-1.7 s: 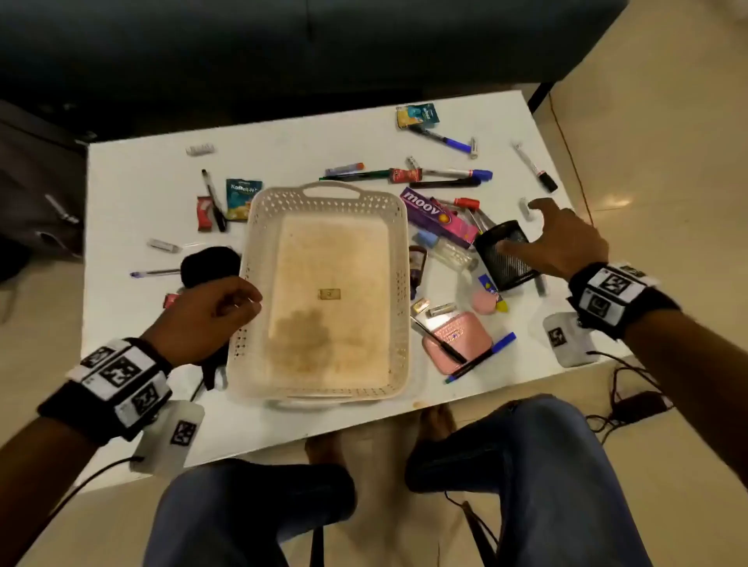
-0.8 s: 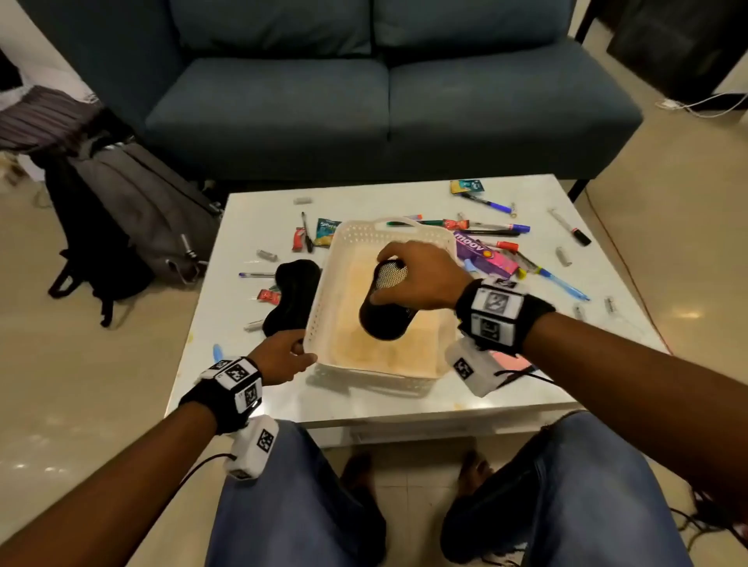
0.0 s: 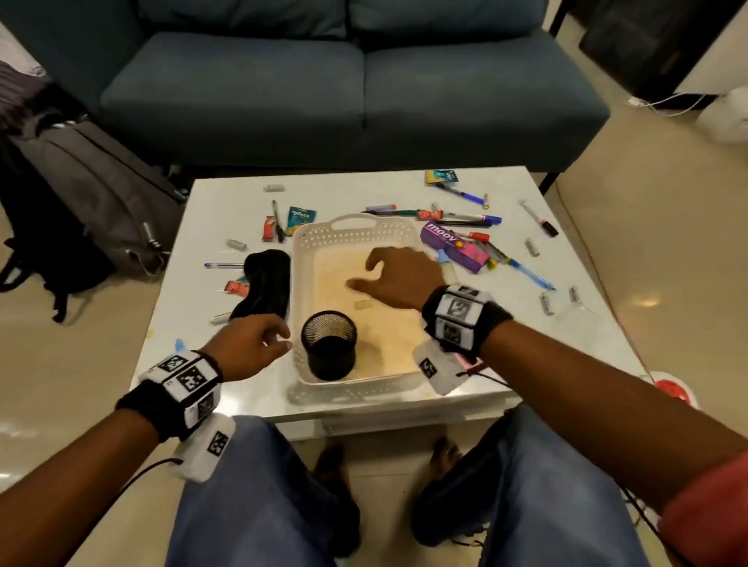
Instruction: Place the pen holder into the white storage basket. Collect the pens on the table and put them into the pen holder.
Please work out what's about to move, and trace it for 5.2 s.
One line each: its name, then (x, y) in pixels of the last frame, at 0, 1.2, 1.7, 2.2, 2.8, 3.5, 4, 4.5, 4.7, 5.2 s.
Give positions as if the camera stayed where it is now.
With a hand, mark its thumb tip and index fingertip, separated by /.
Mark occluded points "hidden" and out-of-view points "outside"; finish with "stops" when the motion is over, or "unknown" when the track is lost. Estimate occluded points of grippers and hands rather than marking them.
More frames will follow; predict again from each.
slim black pen: hidden (438, 329) (495, 295) (493, 284) (466, 308) (487, 285) (478, 290) (493, 249) (487, 247) hidden
dark pen with blue cap: hidden (491, 369) (529, 345) (495, 332) (476, 313) (500, 285) (482, 300) (501, 251) (492, 246) (500, 204)
light blue pen: (532, 275) (532, 275) (532, 275) (528, 271) (524, 267) (518, 312) (498, 302) (504, 264) (497, 253) (511, 208)
white marker with black cap: (539, 217) (539, 217) (539, 217) (539, 217) (539, 217) (539, 217) (539, 217) (539, 217) (532, 212) (522, 215)
left hand: (291, 344)/(288, 337) (473, 367)/(470, 355) (512, 304)/(504, 294) (506, 287)/(509, 288) (487, 284)/(487, 270) (533, 303)/(520, 281) (506, 267)/(511, 273) (517, 231)/(520, 231) (514, 229)/(516, 225) (545, 224)/(531, 205)
right hand: (346, 281)/(369, 269) (516, 362)/(510, 356) (551, 333)/(545, 323) (514, 288)/(502, 274) (532, 294)/(547, 282) (523, 288)/(521, 287) (549, 245)/(547, 251) (547, 225)/(554, 222) (545, 230)/(555, 227) (535, 204)/(533, 207)

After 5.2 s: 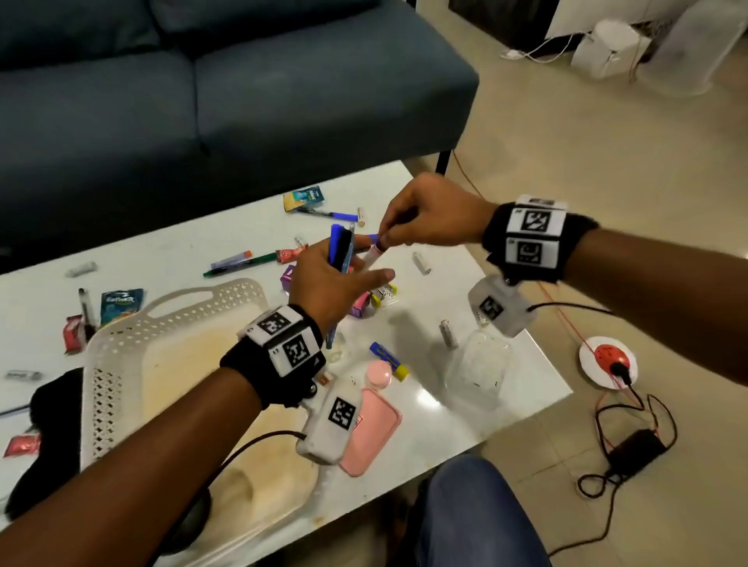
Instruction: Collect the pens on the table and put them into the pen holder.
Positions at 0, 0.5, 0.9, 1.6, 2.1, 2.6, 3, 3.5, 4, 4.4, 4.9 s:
dark pen with blue cap: (334, 251) (257, 289) (259, 261) (310, 249) (283, 252) (267, 262) (296, 242) (268, 246) (231, 236) (192, 240) hidden
light blue pen: (347, 255) hidden hidden hidden (319, 329) (318, 325) hidden hidden hidden hidden hidden
white marker with black cap: (374, 253) (283, 319) (279, 302) (291, 310) (299, 315) (296, 319) (288, 317) (278, 313) (249, 275) (214, 292) hidden
black marker pen: (332, 257) (332, 257) (333, 253) (359, 234) (307, 281) (294, 286) (307, 272) (287, 290) (254, 258) (224, 274) hidden
white marker with blue cap: (345, 243) (345, 243) (345, 243) (345, 243) (345, 243) (354, 237) (348, 252) (292, 263) (256, 241) (222, 247) (106, 359)
blue grip pen: (331, 214) (331, 214) (331, 214) (331, 214) (331, 214) (331, 214) (331, 214) (331, 214) (321, 217) (293, 227) (126, 363)
left hand: (395, 269)/(375, 243) (292, 271)/(289, 284) (286, 256)/(288, 258) (341, 251)/(343, 244) (315, 260)/(316, 253) (302, 261)/(300, 259) (323, 250)/(322, 225) (293, 243)/(301, 245) (259, 225)/(259, 228) (222, 227)/(229, 227) (105, 378)/(117, 349)
right hand: (381, 239)/(382, 241) (323, 236)/(336, 243) (355, 249)/(345, 244) (352, 250)/(342, 244) (371, 235)/(363, 223) (372, 244)/(378, 237) (349, 226)/(355, 232) (334, 218)/(333, 216) (340, 230)/(344, 220) (317, 229)/(321, 231) (106, 355)/(94, 333)

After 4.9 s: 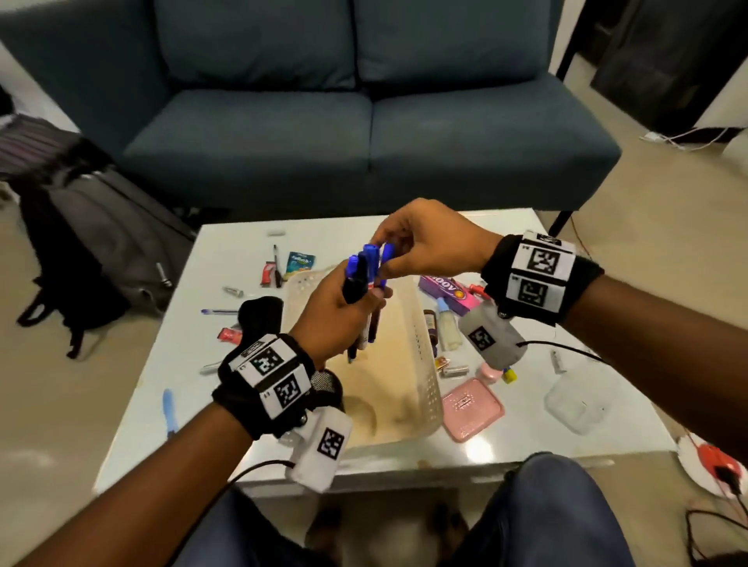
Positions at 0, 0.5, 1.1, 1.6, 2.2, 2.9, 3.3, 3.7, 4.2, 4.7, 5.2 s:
white marker with blue cap: (370, 275) (280, 331) (309, 324) hidden hidden hidden hidden hidden hidden hidden hidden
blue grip pen: (381, 281) (287, 353) (313, 336) hidden hidden hidden hidden hidden hidden hidden hidden
light blue pen: (169, 413) (169, 413) (169, 413) (169, 413) (169, 413) (169, 413) (158, 439) (92, 440) (71, 419) (84, 386) (86, 384)
clear pen with black cap: hidden hidden (215, 422) (215, 422) (215, 422) (215, 422) (197, 425) (174, 429) (99, 399) (102, 377) (106, 379)
left hand: (378, 283)/(383, 270) (305, 350)/(296, 325) (327, 338)/(318, 327) (340, 365)/(314, 334) (146, 386)/(139, 383) (177, 415)/(153, 401) (163, 451)/(154, 414) (99, 440)/(109, 435) (81, 418)/(100, 391) (93, 372)/(101, 364) (105, 365)/(102, 366)
right hand: (378, 271)/(370, 257) (299, 359)/(281, 310) (337, 384)/(330, 362) (345, 394)/(332, 378) (213, 330)/(207, 329) (198, 424)/(212, 408) (225, 455)/(225, 445) (179, 461)/(184, 437) (98, 443)/(99, 424) (136, 352)/(142, 350) (210, 319)/(217, 304)

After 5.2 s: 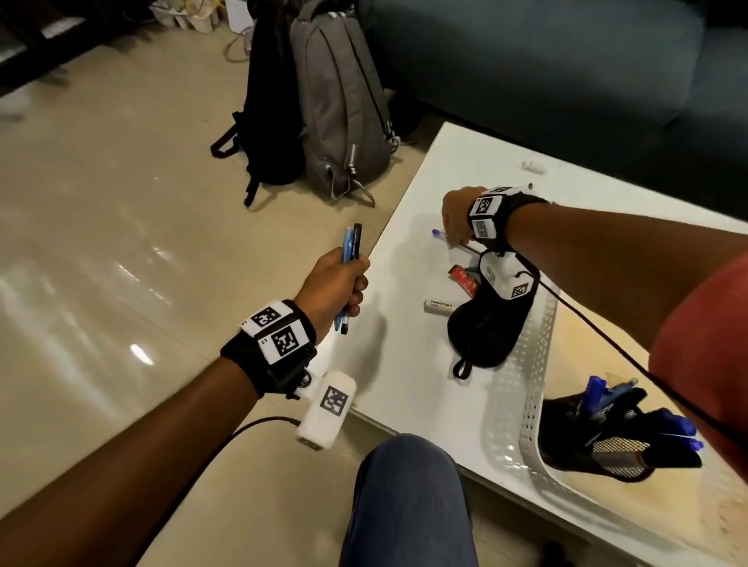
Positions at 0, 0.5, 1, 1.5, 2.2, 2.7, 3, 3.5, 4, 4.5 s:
light blue pen: (345, 275) (344, 225) (339, 250) (335, 247) (392, 245) (544, 264) (557, 236) (543, 200) (550, 204) (571, 166)
clear pen with black cap: (352, 275) (353, 222) (350, 236) (340, 240) (401, 269) hidden hidden hidden hidden hidden
clear pen with purple-blue ends: (456, 241) (386, 233) (365, 234) (348, 264) (416, 268) (573, 276) (565, 260) (558, 202) (571, 188) (585, 172)
teal pen: hidden hidden hidden hidden (487, 253) (577, 308) (580, 255) (546, 214) (559, 199) (574, 182)
black and clear pen: (531, 213) (531, 213) (531, 213) (531, 213) (531, 213) (531, 213) (531, 213) (531, 213) (537, 195) (574, 182)
dark green pen: (742, 287) (742, 287) (742, 287) (742, 287) (742, 287) (742, 287) (742, 287) (742, 287) (723, 268) outside
left hand: (365, 261)/(365, 263) (391, 240)/(368, 227) (363, 252)/(356, 260) (352, 258)/(356, 250) (430, 248)/(431, 245) (568, 284)/(587, 289) (570, 245)/(572, 261) (550, 228)/(530, 231) (549, 240)/(529, 213) (565, 194)/(542, 181)
right hand: (446, 248)/(457, 233) (386, 202)/(385, 202) (471, 260)/(470, 252) (461, 257)/(467, 249) (529, 230)/(526, 230) (656, 385)/(649, 380) outside (737, 280)/(724, 264) (705, 289)/(709, 281) outside

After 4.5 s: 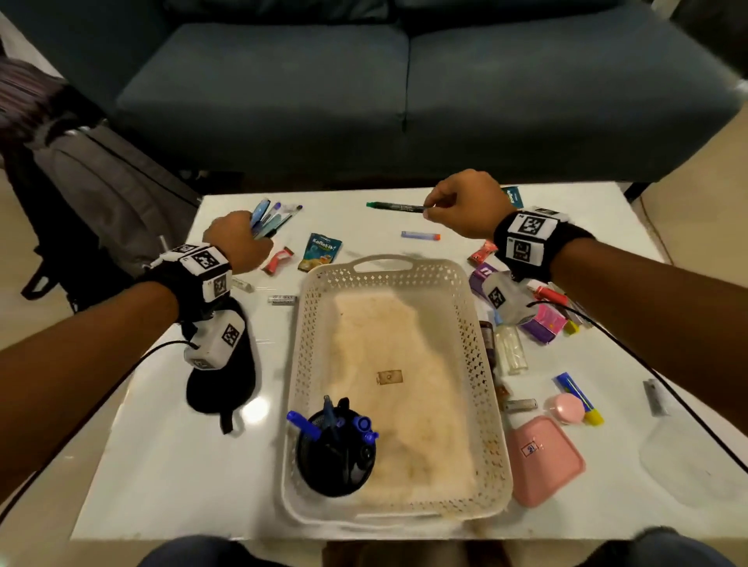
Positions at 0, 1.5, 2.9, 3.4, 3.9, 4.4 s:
light blue pen: (258, 215) (258, 395) hidden hidden hidden hidden
clear pen with purple-blue ends: (271, 215) (280, 383) hidden hidden hidden hidden
teal pen: (271, 226) (284, 408) (333, 471) (333, 459) (313, 494) (318, 486)
dark green pen: (397, 207) outside hidden hidden hidden hidden
left hand: (269, 238)/(250, 233) (297, 425)/(283, 394) (299, 417)/(282, 404) (323, 485)/(319, 457) (293, 470)/(292, 433) (317, 474)/(307, 419)
right hand: (425, 207)/(425, 207) (349, 430)/(335, 416) (354, 398)/(354, 379) (337, 401)/(337, 387) (300, 446)/(293, 434) (317, 449)/(300, 442)

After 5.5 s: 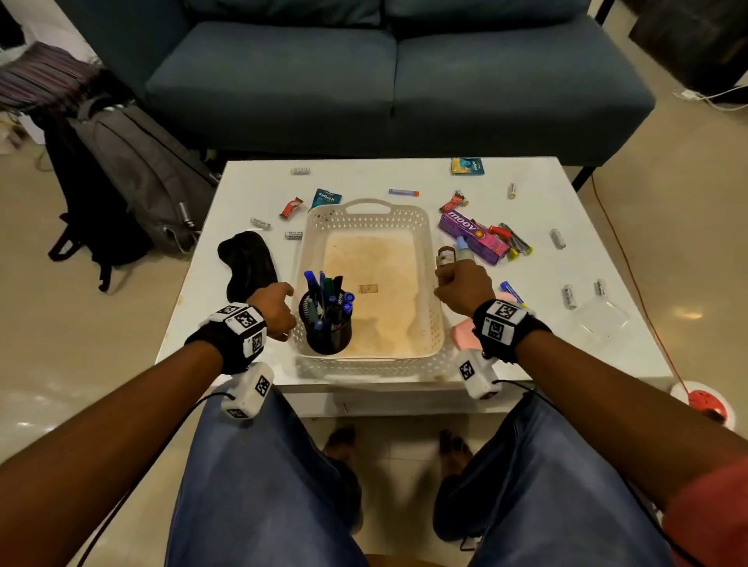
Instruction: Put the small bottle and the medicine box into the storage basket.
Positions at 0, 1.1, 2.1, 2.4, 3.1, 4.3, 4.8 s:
small dark brown bottle: (445, 258) (445, 258) (446, 255) (410, 262) hidden (377, 340) (377, 340)
small clear bottle with blue cap: (463, 249) (463, 249) (468, 252) (455, 257) hidden (395, 333) (395, 333)
purple Moov medicine box: (473, 237) (473, 237) (473, 237) (473, 237) (473, 237) (483, 249) (397, 266)
left hand: (290, 325)/(291, 292) (441, 257)/(434, 246) (470, 237)/(459, 239) (429, 249)/(406, 239) (389, 352)/(373, 324) (397, 321)/(387, 301) (337, 299)/(327, 305)
right hand: (441, 291)/(435, 277) (508, 246)/(504, 232) (466, 263)/(470, 250) (451, 260)/(459, 238) (386, 331)/(393, 315) (489, 256)/(499, 227) (401, 287)/(410, 270)

